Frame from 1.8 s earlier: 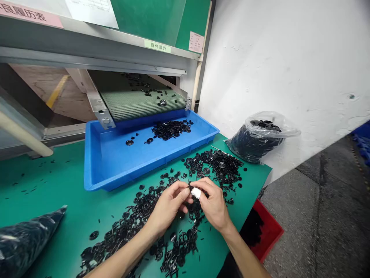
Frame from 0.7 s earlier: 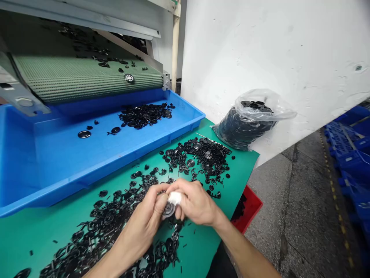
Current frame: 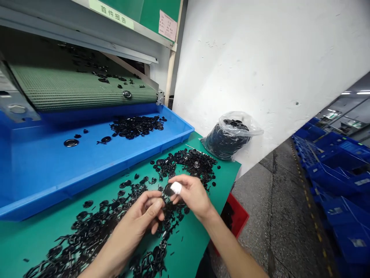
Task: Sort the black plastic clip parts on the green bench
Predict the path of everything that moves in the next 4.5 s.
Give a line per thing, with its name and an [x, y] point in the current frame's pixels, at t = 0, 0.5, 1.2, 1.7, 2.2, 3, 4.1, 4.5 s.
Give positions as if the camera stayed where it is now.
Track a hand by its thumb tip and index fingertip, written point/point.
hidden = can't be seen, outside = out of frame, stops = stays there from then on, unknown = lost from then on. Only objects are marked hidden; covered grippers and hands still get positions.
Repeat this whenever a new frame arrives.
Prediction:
black plastic disc: [169, 190] [161, 208] [144, 198] hidden hidden hidden hidden hidden
black plastic disc: hidden hidden hidden [157, 164] [151, 195] [147, 196] hidden hidden
left hand: [163, 197]/[164, 198] [160, 199]/[161, 213] [149, 192]/[149, 196] [130, 181]/[130, 193] [149, 189]/[153, 198] [146, 188]/[155, 188] [157, 195]/[155, 212] [155, 194]/[156, 208]
right hand: [174, 186]/[167, 181] [172, 211]/[157, 204] [170, 166]/[162, 164] [166, 167]/[157, 166] [158, 189]/[148, 186] [165, 166]/[156, 166] [163, 206]/[150, 198] [160, 208]/[150, 203]

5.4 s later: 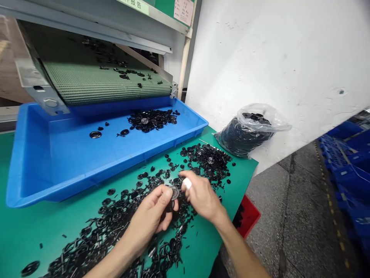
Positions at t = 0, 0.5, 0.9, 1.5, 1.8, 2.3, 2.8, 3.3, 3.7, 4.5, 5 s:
handful of black plastic discs: [169, 206] [156, 214] hidden hidden hidden [153, 208] hidden hidden hidden [152, 206] [161, 216]
black plastic disc: hidden [194, 170] [177, 193] [176, 195] [175, 198] [164, 194] hidden hidden hidden hidden hidden
black plastic disc: hidden hidden hidden hidden hidden hidden [180, 180] [174, 198] [176, 196] hidden hidden
left hand: [173, 188]/[174, 204] [168, 184]/[171, 196] [176, 190]/[175, 204] [174, 191]/[170, 206] [173, 190]/[169, 208] [165, 184]/[166, 187] [174, 188]/[173, 196] [176, 191]/[173, 206] [173, 189]/[171, 204] [159, 181]/[161, 191] [172, 187]/[172, 199]
right hand: [190, 182]/[179, 175] [202, 172]/[194, 168] [187, 194]/[175, 190] [182, 198]/[169, 196] [179, 190]/[172, 197] [192, 151]/[185, 151] [179, 181]/[176, 172] [186, 203]/[174, 197] [179, 199]/[166, 193] [192, 156]/[187, 159] [184, 199]/[171, 204]

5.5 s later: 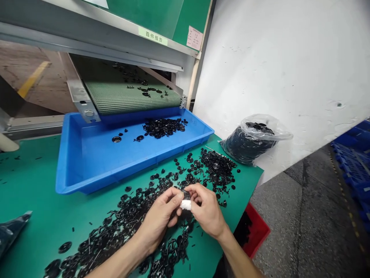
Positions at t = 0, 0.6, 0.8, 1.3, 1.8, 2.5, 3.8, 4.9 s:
handful of black plastic discs: [172, 210] [173, 208] [170, 208] hidden hidden [177, 204] hidden [171, 214]
black plastic disc: [186, 196] [179, 196] [178, 199] hidden hidden hidden hidden hidden
black plastic disc: hidden hidden hidden [186, 177] [186, 196] [184, 195] hidden hidden
left hand: [184, 191]/[183, 201] [179, 187]/[181, 200] [180, 188]/[181, 189] [182, 187]/[182, 193] [187, 192]/[185, 204] [185, 187]/[188, 189] [190, 196]/[187, 210] [186, 190]/[185, 194]
right hand: [188, 202]/[182, 195] [192, 182]/[183, 182] [194, 161]/[190, 160] [190, 177]/[182, 170] [194, 200]/[184, 195] [202, 167]/[196, 166] [190, 207]/[181, 200] [197, 178]/[193, 170]

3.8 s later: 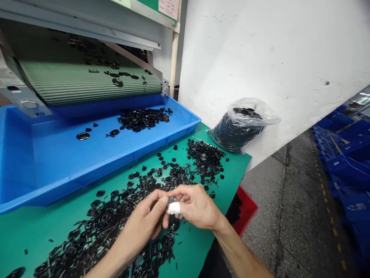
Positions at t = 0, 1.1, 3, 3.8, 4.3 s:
handful of black plastic discs: hidden [148, 220] [164, 208] [146, 206] [167, 208]
black plastic disc: hidden [182, 172] [177, 201] hidden hidden
left hand: [171, 195]/[170, 210] [165, 190]/[165, 194] [172, 193]/[170, 187] [154, 180]/[161, 179] [177, 184]/[177, 192]
right hand: [173, 205]/[163, 199] [181, 174]/[177, 165] [181, 189]/[172, 188] [208, 170]/[198, 167] [191, 186]/[175, 185]

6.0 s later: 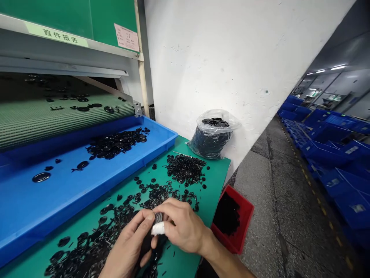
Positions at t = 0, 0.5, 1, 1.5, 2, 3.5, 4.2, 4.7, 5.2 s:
handful of black plastic discs: [145, 246] [147, 243] [139, 237] [141, 243] [134, 241] [137, 240] [142, 245] [145, 247] [137, 236]
black plastic disc: [158, 219] [156, 218] [144, 221] hidden hidden hidden hidden hidden hidden
black plastic disc: hidden hidden hidden hidden hidden hidden [148, 213] [153, 222] [143, 216]
left hand: [159, 211]/[158, 227] [158, 210]/[158, 228] [146, 208]/[150, 210] [153, 212]/[155, 205] [142, 207]/[148, 210] [146, 212]/[150, 202] [150, 209]/[154, 222] [154, 211]/[157, 229] [144, 209]/[151, 201]
right hand: [164, 222]/[150, 218] [162, 208]/[151, 205] [200, 170]/[192, 169] [197, 169]/[193, 163] [180, 181]/[166, 175] [158, 178]/[150, 179] [159, 205]/[143, 209] [158, 210]/[149, 220] [173, 178]/[165, 179]

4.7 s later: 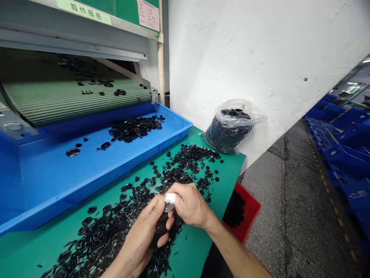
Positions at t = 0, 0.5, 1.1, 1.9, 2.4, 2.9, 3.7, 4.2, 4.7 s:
handful of black plastic discs: [161, 226] [154, 214] [165, 218] [158, 213] [150, 212] [149, 172] [237, 105] [238, 113] [238, 113]
black plastic disc: [168, 205] [159, 198] hidden hidden hidden hidden hidden hidden hidden
black plastic disc: hidden hidden [172, 193] [163, 195] hidden hidden hidden hidden hidden
black plastic disc: hidden hidden hidden hidden hidden hidden hidden [194, 164] [184, 183]
left hand: [170, 195]/[172, 212] [161, 192]/[166, 185] [170, 195]/[171, 205] [164, 192]/[166, 191] [157, 187]/[159, 195] [176, 153]/[171, 161] [247, 90]/[242, 89] [244, 74]/[242, 77] [185, 181]/[183, 192]
right hand: [173, 195]/[164, 203] [187, 166]/[179, 166] [178, 193]/[170, 187] [189, 175]/[183, 172] [191, 176]/[180, 175] [194, 170]/[185, 164] [194, 172]/[186, 164] [195, 169]/[190, 158] [185, 188]/[179, 177]

